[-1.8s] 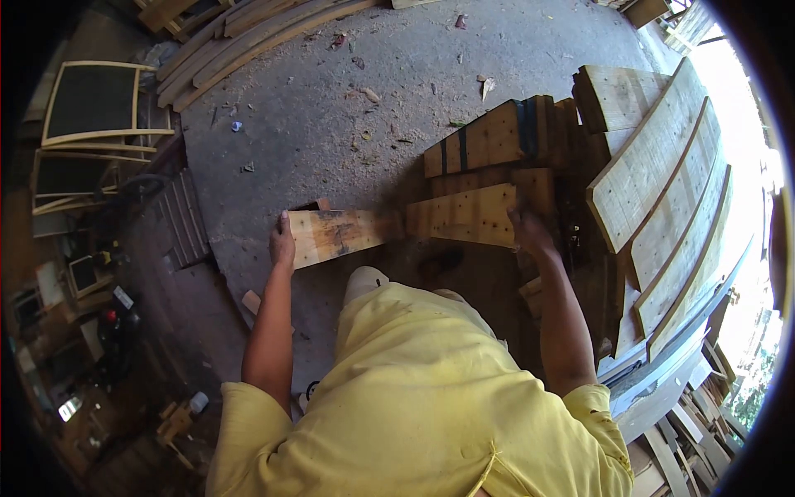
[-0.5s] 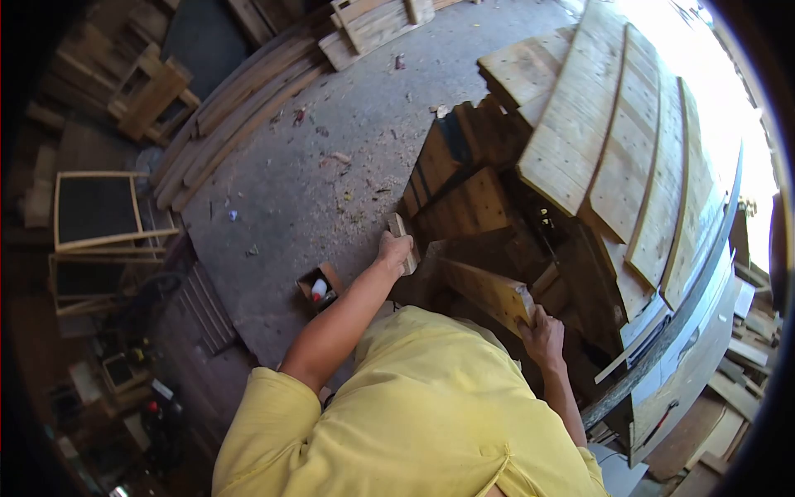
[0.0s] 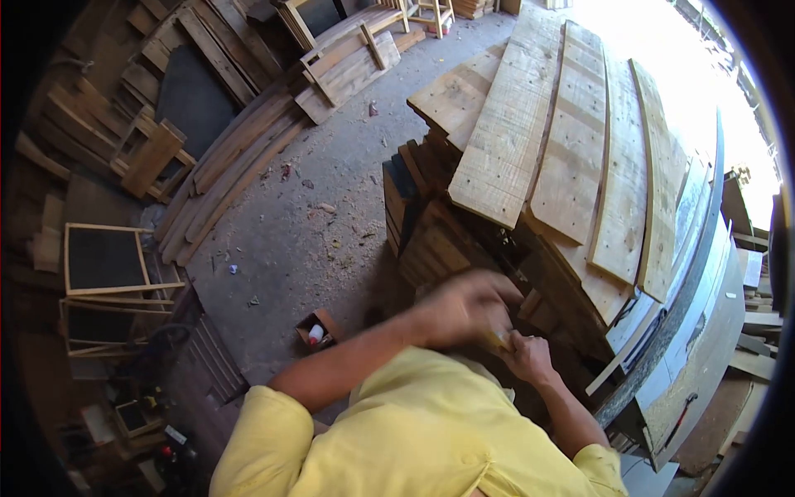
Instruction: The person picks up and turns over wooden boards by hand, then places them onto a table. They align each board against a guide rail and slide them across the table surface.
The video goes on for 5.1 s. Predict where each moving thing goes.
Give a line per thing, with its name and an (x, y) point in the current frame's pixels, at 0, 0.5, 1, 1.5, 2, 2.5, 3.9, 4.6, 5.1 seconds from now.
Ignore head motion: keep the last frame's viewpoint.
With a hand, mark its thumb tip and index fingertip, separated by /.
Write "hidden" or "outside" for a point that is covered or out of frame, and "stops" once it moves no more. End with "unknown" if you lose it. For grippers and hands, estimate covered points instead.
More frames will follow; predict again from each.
wide wooden board with dark stains: (497, 340) (431, 330) (280, 369) (194, 355) (181, 402) (174, 379) (673, 280) (738, 281) (732, 285)
left hand: (490, 320)/(497, 297) (435, 489)/(436, 492) (275, 363)/(290, 361) (175, 377)/(182, 352) (158, 386)/(151, 372) (160, 370)/(165, 346) (609, 367)/(613, 354) (720, 257)/(721, 305) (713, 264)/(712, 309)
right hand: (502, 351)/(512, 343) (453, 336)/(458, 323) (335, 383)/(343, 368) (362, 387)/(362, 367) (331, 405)/(316, 389) (326, 404)/(332, 385) (640, 365)/(624, 357) (734, 364)/(715, 331) (730, 371)/(709, 335)

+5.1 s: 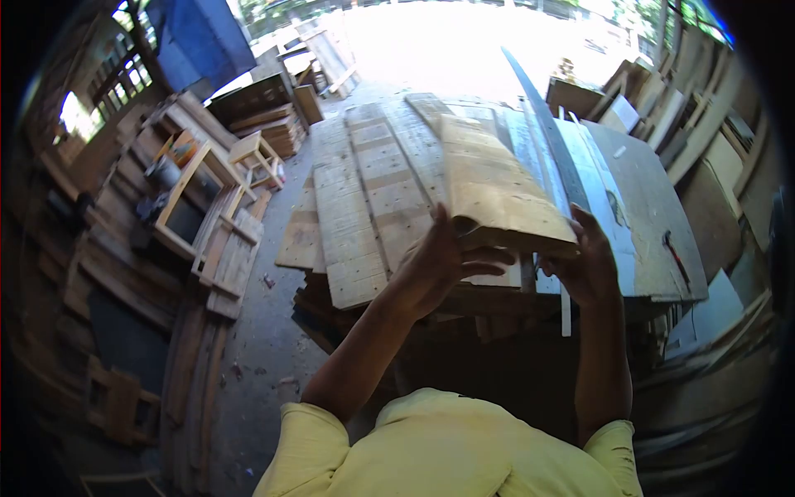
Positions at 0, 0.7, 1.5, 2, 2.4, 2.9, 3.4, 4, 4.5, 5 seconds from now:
wide wooden board with dark stains: (494, 181) (587, 181) (577, 224) (563, 225) (558, 219) (527, 213) (527, 209) (569, 165) (653, 236) (639, 328)
left hand: (434, 203)/(494, 210) (520, 192)/(557, 208) (568, 299)/(557, 296) (559, 286)/(558, 300) (562, 265)/(553, 276) (534, 263)/(521, 274) (527, 237)/(523, 249) (550, 193)/(537, 214) (653, 210)/(640, 195) (655, 290)/(654, 279)
right hand: (579, 208)/(537, 216) (639, 190)/(590, 198) (623, 271)/(598, 282) (671, 334)/(663, 336) (671, 320)/(666, 322) (660, 330)/(653, 333) (644, 370)/(636, 368) (722, 281)/(719, 277) (718, 310)/(731, 302) (653, 411)/(647, 427)

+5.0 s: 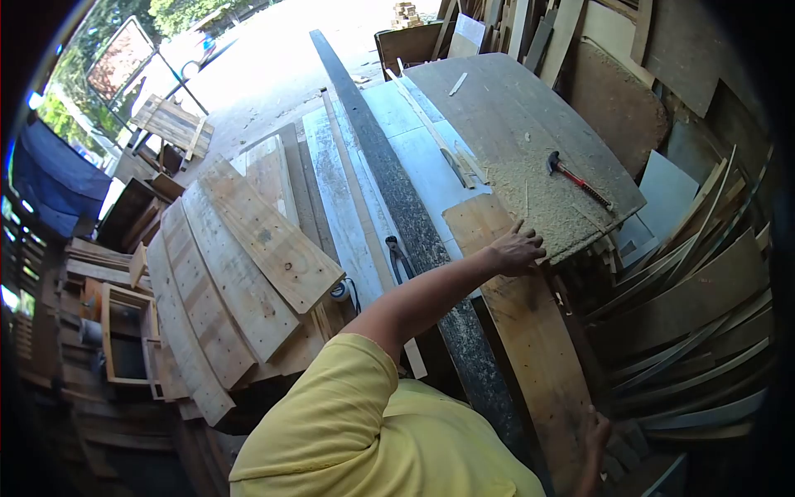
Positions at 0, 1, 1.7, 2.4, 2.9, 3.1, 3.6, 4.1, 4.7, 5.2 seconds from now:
wide wooden board with dark stains: (532, 326) (505, 320) (503, 328) (516, 327) (508, 317) (506, 318) (533, 316) (544, 299) (545, 291) (550, 288)
left hand: (536, 275)/(533, 256) (369, 261)/(364, 243) (443, 221)/(444, 211) (500, 313)/(505, 283) (490, 299)/(486, 270) (490, 299)/(487, 270) (514, 322)/(506, 290) (530, 317)/(521, 282) unknown
right hand: (591, 408)/(592, 422) (565, 392)/(564, 405) (554, 422)/(549, 438) (562, 402)/(571, 415) (557, 387)/(565, 396) (557, 386)/(565, 395) (575, 387)/(581, 401) (588, 362)/(591, 375) (597, 350)/(598, 363) (596, 345)/(599, 357)

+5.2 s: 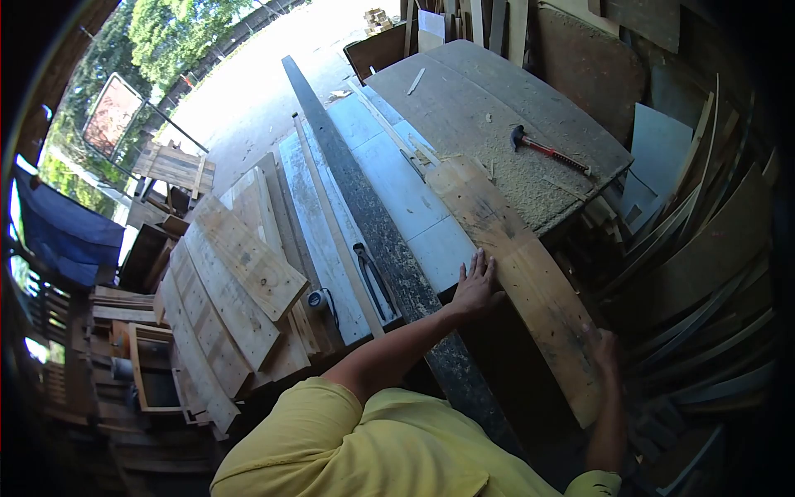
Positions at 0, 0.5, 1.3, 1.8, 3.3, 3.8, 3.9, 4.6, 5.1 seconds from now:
wide wooden board with dark stains: (522, 271) (517, 264) (534, 308) (493, 311) (475, 309) (469, 305) (472, 302) (460, 286) (446, 265)
left hand: (503, 294)/(490, 257) (497, 284)/(483, 246) (434, 236)/(418, 215) (461, 311)/(459, 293) (464, 303)/(464, 278) (456, 294)/(455, 265) unknown
right hand: (584, 327)/(593, 340) (578, 315)/(589, 329) (591, 389)/(598, 405) (560, 382)/(572, 392) (546, 376)/(557, 387) (542, 372)/(553, 382) (540, 369)/(552, 379) (527, 347)/(542, 360) (514, 325)/(530, 338)

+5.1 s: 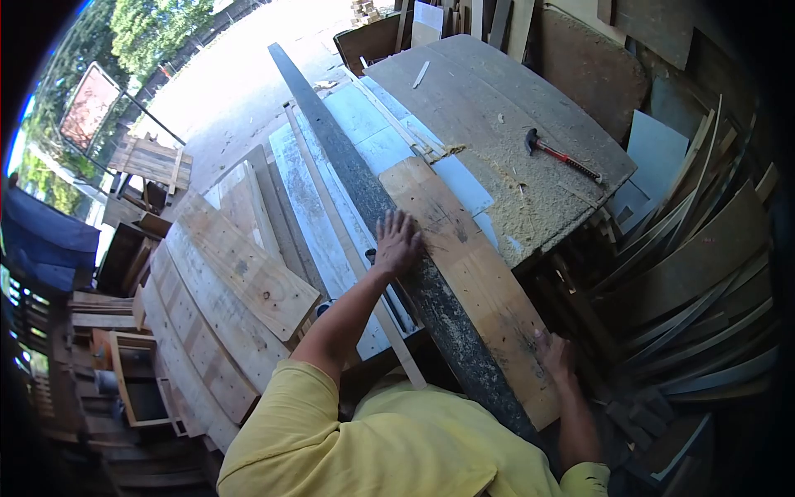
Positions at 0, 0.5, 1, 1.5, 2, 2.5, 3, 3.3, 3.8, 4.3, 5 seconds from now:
wide wooden board with dark stains: (470, 273) (454, 251) (440, 230) (432, 213) (436, 214) (437, 212) (425, 202) (419, 194) (411, 182) (404, 174) (394, 159)
left hand: (419, 234)/(408, 213) (398, 209)/(392, 190) (409, 212)/(409, 195) (415, 220)/(422, 202) (412, 219)/(422, 206) (413, 218)/(420, 203) (407, 207)/(412, 190) (404, 199)/(406, 181) (397, 186)/(395, 169) (390, 173)/(386, 158) (390, 156)/(373, 143)
right hand: (538, 333)/(549, 343) (526, 314)/(540, 327) (514, 296)/(529, 310) (501, 276)/(517, 292) (547, 320)/(561, 325) (551, 340)/(551, 335) (538, 319)/(538, 316) (530, 306)/(529, 304) (517, 287)/(517, 284) (505, 268)/(505, 267) (486, 242)/(487, 241)

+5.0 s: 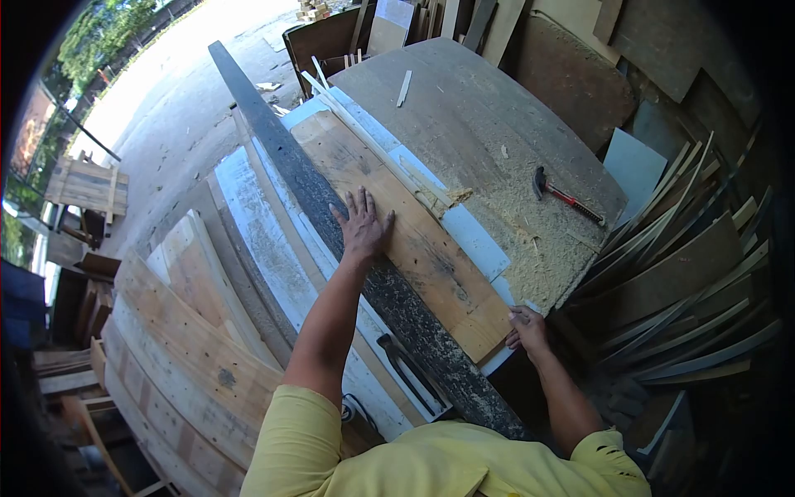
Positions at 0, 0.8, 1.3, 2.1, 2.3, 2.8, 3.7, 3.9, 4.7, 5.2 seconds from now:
wide wooden board with dark stains: (397, 217) (383, 201) (384, 207) (362, 182) (358, 177) (351, 170) (330, 147) (326, 142) (557, 229) (646, 311)
left hand: (391, 212)/(364, 192) (369, 186)/(345, 171) (390, 196)/(368, 182) (361, 169)/(345, 156) (356, 163)/(340, 151) (349, 155)/(333, 143) (362, 202)/(337, 189) (354, 193)/(328, 181) (506, 205)/(500, 213) (635, 349)/(633, 344)
right hand: (511, 315)/(508, 309) (493, 302)/(497, 288) (464, 333)/(467, 332) (435, 300)/(439, 296) (428, 291)/(431, 288) (416, 275)/(419, 273) (393, 216)/(393, 220) (386, 196)/(385, 204) (668, 329)/(673, 298) (700, 437)/(697, 416)

